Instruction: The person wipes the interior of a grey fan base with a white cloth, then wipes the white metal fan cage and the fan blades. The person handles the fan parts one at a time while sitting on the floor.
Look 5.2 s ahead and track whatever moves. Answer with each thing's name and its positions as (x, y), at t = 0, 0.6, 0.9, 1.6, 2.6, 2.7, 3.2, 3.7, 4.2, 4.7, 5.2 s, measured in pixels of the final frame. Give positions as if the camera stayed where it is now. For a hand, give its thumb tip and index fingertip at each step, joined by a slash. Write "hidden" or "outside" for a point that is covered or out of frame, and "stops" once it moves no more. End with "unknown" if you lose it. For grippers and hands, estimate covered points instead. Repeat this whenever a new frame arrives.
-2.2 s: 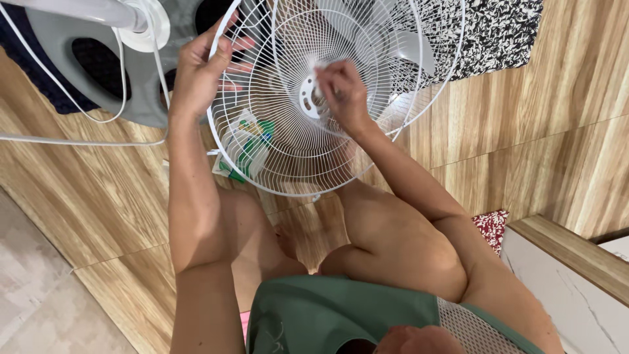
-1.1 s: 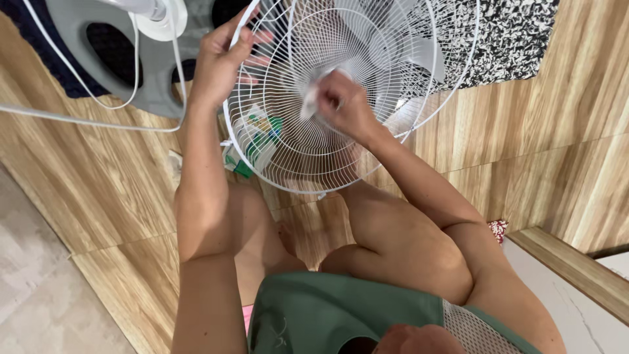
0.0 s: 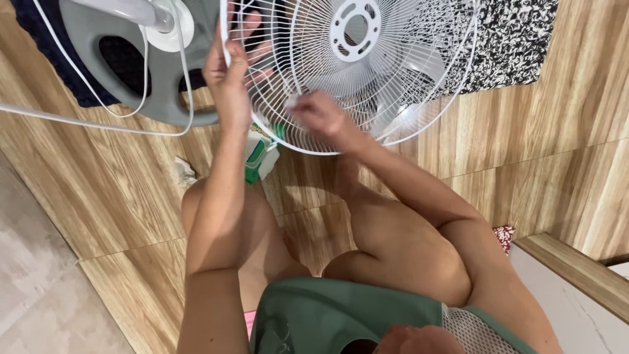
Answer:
white wire fan grille with slotted hub: (355, 30) (347, 30) (327, 22) (331, 23) (338, 23) (338, 25) (342, 47) (352, 69) (358, 77) stops
white cleaning cloth: (293, 102) (329, 88) (318, 95) (335, 85) (381, 14) (409, 5) hidden hidden hidden (374, 32) (335, 56)
left hand: (242, 43)/(226, 10) (208, 35)/(207, 2) (194, 32)/(193, 3) (190, 32)/(191, 3) (202, 34)/(201, 6) (201, 33)/(199, 4) (209, 35)/(211, 7) (229, 39)/(243, 50) (247, 44)/(251, 20) (250, 47)/(250, 22) (250, 40)/(252, 19)
right hand: (297, 102)/(299, 100) (326, 84)/(328, 78) (319, 98)/(321, 91) (344, 64)/(346, 56) (339, 58)/(371, 13) (346, 50)/(388, 4) (360, 27)/outside (355, 19)/outside (370, 14)/outside (402, 8)/(401, 4) (349, 6)/outside

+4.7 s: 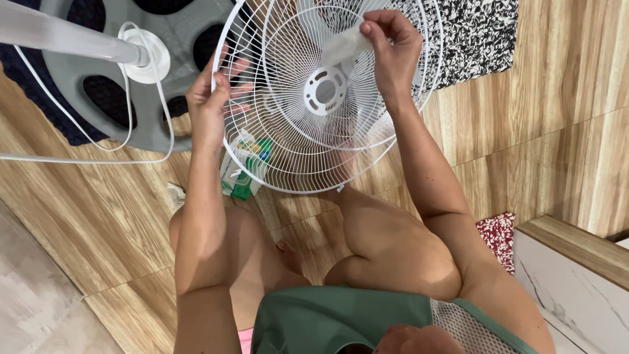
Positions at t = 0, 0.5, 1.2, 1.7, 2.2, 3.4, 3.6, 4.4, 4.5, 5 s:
white wire fan grille with slotted hub: (325, 90) (329, 90) (331, 83) (323, 100) (294, 55) (321, 31) (298, 60) (324, 24) (317, 33) (319, 40)
white cleaning cloth: (344, 45) (308, 72) (284, 59) (316, 49) (358, 26) (257, 118) (312, 91) (468, 15) (463, 8) (322, 24)
left hand: (226, 73)/(225, 50) (225, 67)/(226, 46) (224, 70)/(224, 49) (225, 74)/(225, 50) (170, 70)/(170, 49) (197, 72)/(207, 45) (258, 75)/(266, 51) (155, 78)/(192, 67) (153, 82)/(189, 71) (159, 84)/(196, 85)
right hand: (367, 20)/(366, 16) (315, 25)/(322, 11) (282, 94)/(275, 56) (325, 72)/(315, 47) (341, 60)/(354, 28) (294, 166)/(268, 132) (346, 167)/(333, 137) (495, 9)/outside (484, 6)/outside (326, 58)/(307, 36)

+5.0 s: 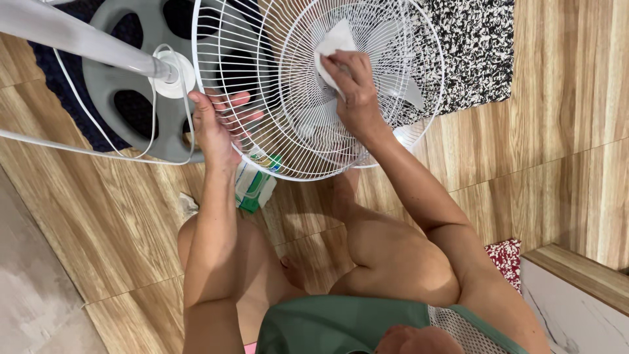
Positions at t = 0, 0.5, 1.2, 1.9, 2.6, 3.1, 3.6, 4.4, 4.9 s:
white wire fan grille with slotted hub: (332, 64) (332, 66) (329, 61) (340, 57) (345, 84) (336, 105) (325, 146) stops
white cleaning cloth: (335, 51) (333, 72) (350, 69) (303, 56) (287, 65) (318, 20) (321, 44) (336, 62) (351, 109)
left hand: (191, 96)/(223, 100) (191, 96)/(223, 97) (184, 95)/(214, 102) (204, 101)/(233, 112) (211, 95)/(242, 104) (200, 92)/(231, 105) (197, 83)/(231, 85) stops
right hand: (338, 80)/(322, 61) (332, 99)/(322, 83) (353, 83)/(345, 75) (281, 113)/(287, 59) (304, 97)/(288, 64) (322, 60)/(321, 18) (319, 76)/(309, 43) (374, 65)/(370, 33) (334, 130)/(330, 100)

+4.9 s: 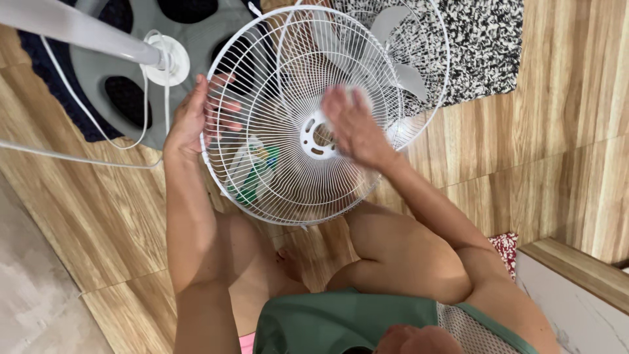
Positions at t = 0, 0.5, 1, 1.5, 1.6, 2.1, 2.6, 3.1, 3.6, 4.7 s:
white wire fan grille with slotted hub: (322, 135) (324, 132) (327, 128) (327, 129) (329, 131) (330, 131) (327, 133) (329, 124) stops
white cleaning cloth: (352, 100) (376, 68) (374, 60) (344, 56) (374, 46) (323, 62) (313, 24) (271, 80) (292, 94) (393, 113)
left hand: (196, 73)/(227, 78) (198, 72)/(229, 78) (201, 71)/(231, 79) (205, 67)/(235, 76) (207, 66)/(237, 75) (206, 67)/(238, 76) (207, 67)/(240, 76) (209, 69)/(242, 77) (210, 66)/(242, 74) (214, 71)/(244, 77)
right hand: (335, 123)/(330, 92) (358, 95)/(367, 62) (340, 82)/(347, 48) (367, 61)/(345, 39) (396, 31)/(373, 8) (339, 44)/(347, 5) (294, 64)/(290, 23) (273, 109)/(253, 76) (295, 122)/(277, 100) (380, 136)/(393, 110)

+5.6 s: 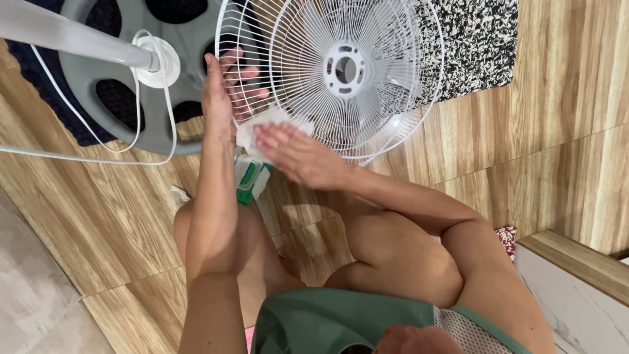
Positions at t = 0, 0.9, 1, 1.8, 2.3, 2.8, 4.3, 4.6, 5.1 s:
white wire fan grille with slotted hub: (343, 69) (298, 45) (295, 42) (304, 74) (230, 164) (43, 332) (151, 212) stops
white cleaning cloth: (267, 132) (358, 96) (362, 90) (331, 80) (306, 113) (284, 143) (372, 105) (395, 79) (413, 67)
grey five-blade fan propeller: (366, 75) (366, 75) (366, 75) (366, 75) (366, 75) (366, 75) (366, 75) (362, 73) (348, 68)
left hand: (204, 57)/(238, 55) (138, 64)/(174, 56) (135, 66)/(170, 56) (125, 70)/(169, 68) (151, 268)/(160, 227) (132, 326)/(131, 302) (223, 135)/(220, 130) (338, 98)/(319, 79) (348, 104)/(323, 76)
right hand: (279, 158)/(258, 132) (359, 113)/(352, 97) (364, 114)/(360, 96) (349, 89)/(341, 74) (352, 61)/(340, 67) (288, 132)/(287, 143) (377, 96)/(376, 90) (408, 73)/(406, 70) (444, 62)/(422, 55)

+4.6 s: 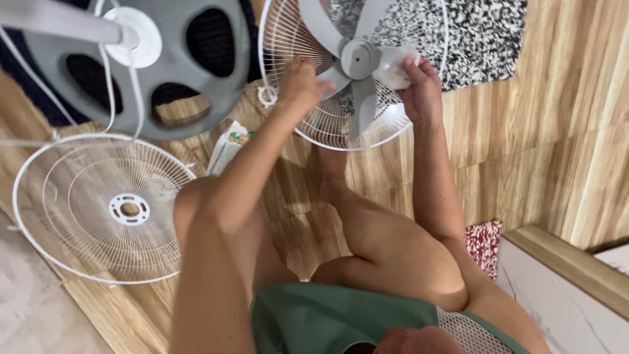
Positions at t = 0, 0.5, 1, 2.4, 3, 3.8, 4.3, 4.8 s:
white cleaning cloth: (395, 67) (415, 55) (325, 66) (356, 53) (354, 60) (324, 79) (372, 39) (371, 46)
grey five-blade fan propeller: (360, 59) (345, 53) (296, 78) (282, 62) (276, 65) (296, 99) (295, 100) (291, 106)
left hand: (333, 85)/(314, 63) (344, 92)/(318, 61) (288, 74)/(260, 71) (278, 65)/(260, 67) (271, 66)/(253, 70) (294, 94)/(272, 87) (295, 98)/(275, 89) (293, 104)/(272, 91)
right hand: (409, 61)/(407, 58) (448, 52)/(425, 43) (332, 66)/(329, 64) (360, 53)/(353, 49) (364, 57)/(356, 53) (321, 78)/(317, 65) (377, 31)/(375, 30) (374, 36)/(369, 33)

